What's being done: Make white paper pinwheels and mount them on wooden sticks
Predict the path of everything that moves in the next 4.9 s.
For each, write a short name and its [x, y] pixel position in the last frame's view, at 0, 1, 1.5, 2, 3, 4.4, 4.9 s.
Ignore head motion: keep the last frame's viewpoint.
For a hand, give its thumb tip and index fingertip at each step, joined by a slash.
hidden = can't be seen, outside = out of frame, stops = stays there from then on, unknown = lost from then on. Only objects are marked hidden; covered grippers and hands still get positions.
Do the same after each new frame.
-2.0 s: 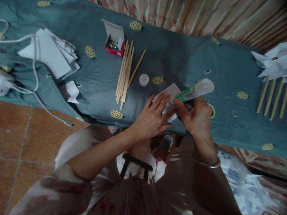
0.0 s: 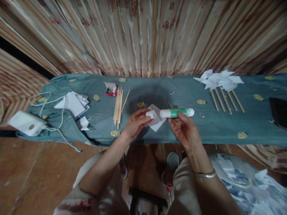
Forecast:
green and white glue stick: [177, 113] [176, 114] [175, 115] [166, 118] [135, 105] stops
white glue stick cap: [151, 114] [155, 116] [155, 117] [150, 121] [126, 111] stops
left hand: [153, 118]/[150, 111] [156, 119]/[153, 114] [157, 122]/[153, 114] [154, 125]/[155, 118] [146, 125]/[149, 120] [152, 132]/[157, 130] [153, 132]/[157, 129]
right hand: [178, 113]/[179, 113] [175, 114]/[175, 114] [172, 116]/[173, 117] [162, 116]/[162, 118] [165, 125]/[160, 119] [159, 128]/[159, 128] [158, 128]/[159, 127]

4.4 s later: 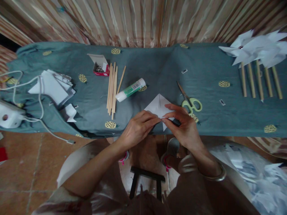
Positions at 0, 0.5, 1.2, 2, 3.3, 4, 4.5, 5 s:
white paper pinwheel sheet: [160, 111] [160, 111] [160, 112] [160, 112] [159, 112] [158, 117] stops
left hand: [155, 125]/[162, 122] [156, 124]/[161, 122] [156, 124]/[160, 121] [156, 123]/[161, 121] [150, 119]/[154, 118] [158, 131]/[159, 127] stops
right hand: [165, 119]/[164, 120] [163, 119]/[164, 119] [163, 120]/[163, 119] [165, 119]/[161, 115] [175, 115]/[169, 107] [176, 124]/[168, 120] [170, 127]/[164, 123] [165, 124]/[163, 124]

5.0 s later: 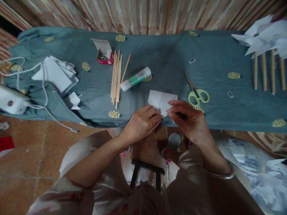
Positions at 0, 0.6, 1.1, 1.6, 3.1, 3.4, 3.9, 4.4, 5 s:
right hand: [170, 114]/[168, 114] [166, 110]/[165, 112] [165, 109]/[165, 111] [165, 111]/[159, 110] [174, 114]/[167, 107] [175, 117]/[169, 110] [169, 114]/[168, 114] [168, 113]/[167, 114] [168, 113]/[166, 112]

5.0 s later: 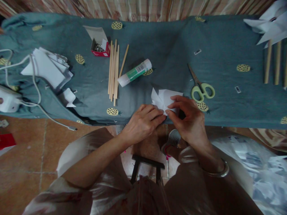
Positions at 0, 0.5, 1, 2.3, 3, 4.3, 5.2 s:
left hand: [161, 121]/[165, 118] [161, 121]/[164, 118] [161, 120]/[164, 117] [162, 118]/[160, 113] [160, 119]/[159, 118] [164, 123]/[165, 120] [164, 122]/[164, 120]
right hand: [170, 110]/[168, 109] [169, 113]/[161, 108] [174, 113]/[163, 107] [181, 107]/[172, 103] [177, 116]/[175, 112] [170, 110]/[170, 112] [171, 111]/[165, 110]

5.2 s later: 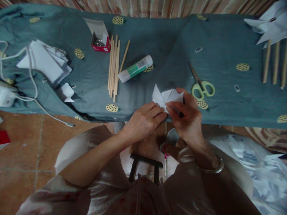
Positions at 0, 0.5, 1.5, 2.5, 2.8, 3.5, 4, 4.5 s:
white paper pinwheel sheet: [165, 102] [165, 102] [165, 95] [164, 99] [164, 99] stops
left hand: [164, 119]/[164, 117] [163, 119]/[165, 116] [156, 102]/[158, 101] [164, 113]/[163, 111] [162, 114]/[167, 108] [162, 115]/[165, 113] stops
right hand: [171, 107]/[165, 106] [171, 113]/[161, 108] [184, 109]/[174, 102] [174, 108]/[172, 107] [172, 106]/[169, 106] [170, 105]/[167, 106] [169, 105]/[163, 103] [169, 104]/[165, 102]

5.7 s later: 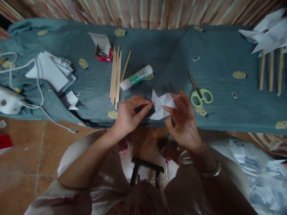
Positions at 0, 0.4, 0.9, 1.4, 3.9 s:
white paper pinwheel sheet: [161, 106] [162, 106] [163, 103] [160, 104] [157, 114]
left hand: [151, 106]/[152, 107] [148, 105]/[148, 94] [152, 109]/[146, 97] [159, 106]/[153, 97] [165, 124]/[151, 92]
right hand: [171, 117]/[161, 109] [169, 118]/[163, 109] [168, 111]/[161, 108] [159, 118]/[158, 107] unknown

